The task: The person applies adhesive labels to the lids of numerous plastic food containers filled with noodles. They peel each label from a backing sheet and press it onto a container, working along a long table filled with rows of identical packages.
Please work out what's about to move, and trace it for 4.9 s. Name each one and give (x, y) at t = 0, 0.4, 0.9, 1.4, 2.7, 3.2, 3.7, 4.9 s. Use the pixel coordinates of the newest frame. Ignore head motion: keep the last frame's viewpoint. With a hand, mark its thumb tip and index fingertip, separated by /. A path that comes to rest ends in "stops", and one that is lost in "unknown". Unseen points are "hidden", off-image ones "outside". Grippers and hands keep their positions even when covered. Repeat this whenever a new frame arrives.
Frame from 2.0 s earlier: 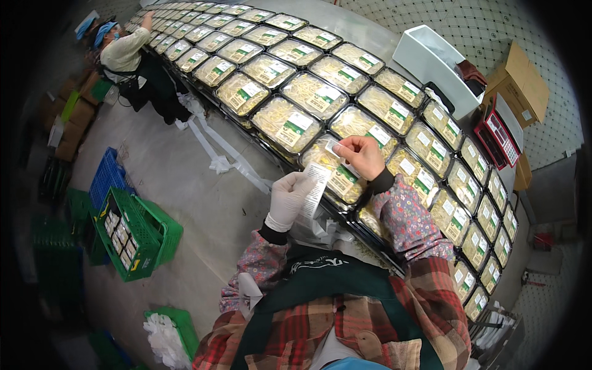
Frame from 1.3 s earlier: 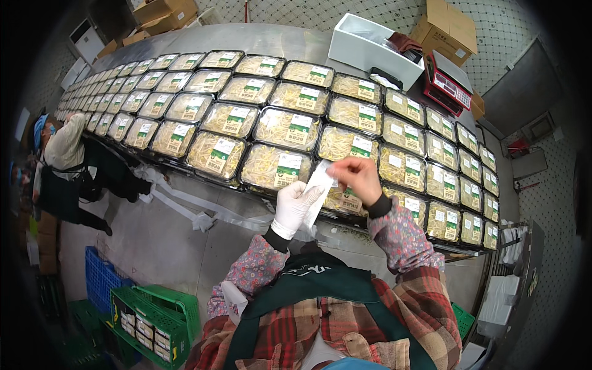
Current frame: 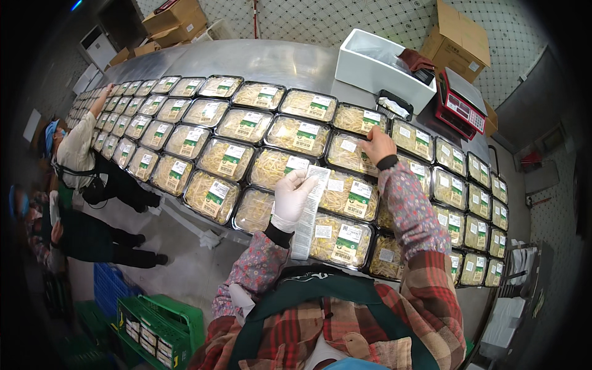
long white label backing strip: (312, 199) (312, 195) (298, 191) (282, 197) (260, 205) (258, 221) (247, 222) (237, 245)
small white label: hidden hidden hidden hidden hidden (255, 202) (278, 163) (272, 166)
left hand: (313, 191)/(314, 184) (316, 189)/(317, 178) (286, 183)/(288, 178) (276, 183)/(278, 177) (253, 199)/(253, 193) (256, 215)/(255, 208) (249, 222)/(248, 216) (227, 239)/(227, 234)
right hand: (355, 144)/(368, 139) (346, 121)/(348, 126) (343, 120)/(350, 124) (302, 97)/(308, 102) (273, 160)/(276, 159) (257, 199)/(259, 200) (278, 162)/(293, 150) (240, 212)/(249, 210)

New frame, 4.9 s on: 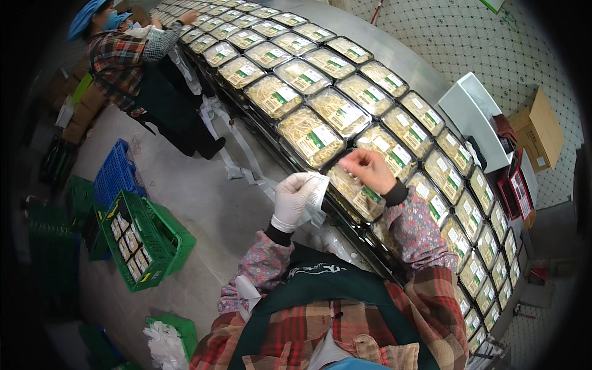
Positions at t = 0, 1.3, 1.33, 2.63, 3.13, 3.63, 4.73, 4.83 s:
long white label backing strip: (316, 194) (290, 118) (290, 117) (308, 113) (316, 106) (304, 102) (264, 86) (260, 85)
small white label: hidden hidden hidden hidden (332, 94) (382, 82) hidden hidden
left hand: (311, 183)/(312, 178) (287, 113)/(293, 112) (289, 112)/(295, 110) (312, 98)/(318, 97) (321, 98)/(326, 95) (310, 86)/(317, 85) (263, 78)/(267, 76) (257, 79)/(261, 76)
right hand: (344, 164)/(350, 168) (341, 106)/(345, 109) (343, 105)/(347, 108) (363, 86)/(368, 92) (338, 87)/(339, 91) (382, 76)/(394, 82) (345, 48)/(355, 49) (320, 47)/(324, 50)

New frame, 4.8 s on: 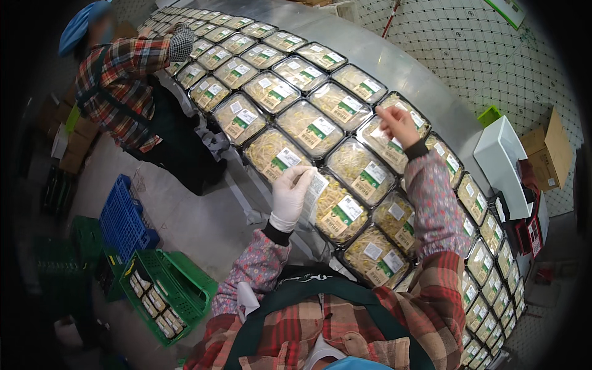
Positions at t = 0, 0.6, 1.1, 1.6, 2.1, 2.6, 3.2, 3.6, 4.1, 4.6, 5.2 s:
long white label backing strip: (314, 192) (288, 198) (295, 177) (318, 193) (308, 190) (288, 197) (253, 192) (236, 177) (251, 158) (267, 132) (276, 123)
small white label: hidden (358, 137) (381, 130) stops
small white label: hidden hidden hidden (360, 148) (353, 159) (353, 159) (353, 159) (353, 159) hidden hidden hidden
small white label: hidden hidden hidden hidden hidden hidden (289, 141) (286, 145) (272, 149) stops
small white label: hidden hidden hidden hidden hidden hidden hidden hidden hidden (275, 112) (328, 92)
left hand: (309, 183)/(312, 176) (292, 185)/(296, 180) (291, 169)/(295, 161) (315, 174)/(317, 174) (309, 178)/(312, 177) (288, 180)/(292, 178) (255, 177)/(259, 173) (237, 163)/(239, 162) (251, 150)/(256, 150) (269, 125)/(274, 126) (280, 110)/(284, 110)
right hand: (378, 118)/(378, 118) (362, 142)/(363, 144) (392, 131)/(402, 127) (364, 155)/(362, 159) (339, 171)/(345, 173) (325, 193)/(333, 195) (285, 147)/(288, 151) (282, 144)/(302, 148) (308, 115)/(312, 119) (285, 115)/(288, 117) (341, 98)/(356, 103)

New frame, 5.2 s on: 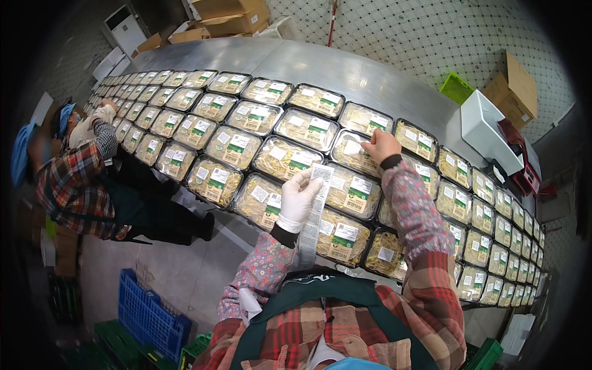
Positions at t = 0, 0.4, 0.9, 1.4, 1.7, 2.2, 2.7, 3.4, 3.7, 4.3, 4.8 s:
long white label backing strip: (316, 199) (318, 190) (317, 184) (264, 206) (180, 254) (120, 307) (94, 321) (69, 267) (77, 248) (82, 214) (83, 184)
small white label: hidden hidden (339, 119) (365, 117) hidden hidden hidden hidden hidden hidden hidden
left hand: (316, 184)/(318, 182) (316, 181)/(317, 177) (309, 177)/(309, 174) (258, 196)/(257, 189) (178, 248)/(177, 251) (117, 304)/(116, 302) (89, 181)/(89, 184) (115, 172)/(114, 173) (104, 257)/(106, 257) (82, 212)/(84, 211) (61, 179)/(63, 177)
right hand: (359, 145)/(373, 145) (338, 150)/(334, 153) (345, 123)/(344, 126) (366, 112)/(379, 110) (185, 225)/(175, 208) (120, 303)/(116, 295) (126, 305)/(128, 302) (130, 270)/(135, 272) (153, 267)/(156, 268) (148, 283)/(151, 287) (144, 304)/(145, 305)

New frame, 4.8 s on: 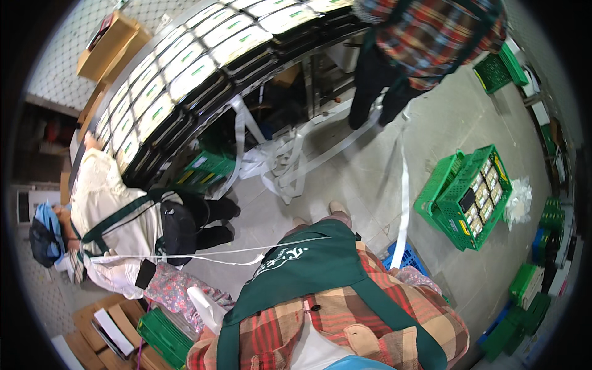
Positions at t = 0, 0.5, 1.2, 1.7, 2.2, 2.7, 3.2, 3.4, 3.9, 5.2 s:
long white label backing strip: (176, 257) (148, 233) (261, 75) (275, 46) (276, 30) (260, 26) (259, 20) (252, 18) (251, 13) (213, 38)
small white label: hidden hidden (259, 65) (277, 30) (277, 26) stops
small white label: hidden hidden hidden hidden (266, 17) (265, 13) (258, 5) (258, 5) (258, 5) hidden
left hand: (135, 277)/(133, 270) (97, 247)/(93, 237) (258, 65)/(260, 70) (271, 37)/(270, 36) (267, 21)/(270, 24) (253, 18)/(255, 18) (252, 10)/(252, 12) (239, 11)/(237, 10) (242, 4)/(243, 7) (202, 33)/(203, 33)
right hand: (386, 264)/(386, 266) (185, 153)/(174, 150) (269, 61)/(264, 59) (276, 24)/(278, 24) (271, 15)/(269, 17) (269, 9)/(275, 2) outside/(247, 1) (243, 11)/(250, 7) (238, 0)/(239, 4) (197, 30)/(204, 22)

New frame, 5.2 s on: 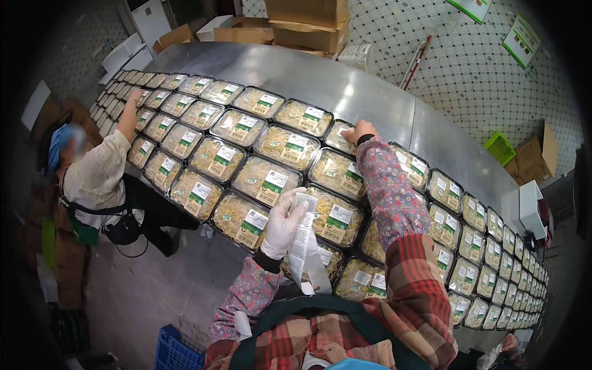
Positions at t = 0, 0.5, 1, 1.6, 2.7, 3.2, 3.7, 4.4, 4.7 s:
long white label backing strip: (302, 227) (310, 228) (301, 228) (273, 250) (255, 265) (218, 249) (191, 229) (216, 203) (225, 193)
left hand: (305, 202)/(308, 199) (317, 204)/(316, 206) (304, 211)/(304, 210) (270, 232)/(273, 230) (248, 250)/(248, 251) (218, 242)/(220, 241) (190, 222)/(194, 218) (217, 191)/(222, 187) (226, 183)/(228, 183)
right hand: (344, 133)/(360, 130) (336, 168)/(336, 171) (328, 185)/(330, 190) (320, 201)/(333, 197) (286, 241)/(294, 241) (235, 207)/(240, 207) (248, 204)/(257, 202) (266, 171)/(279, 170) (232, 183)/(235, 181)

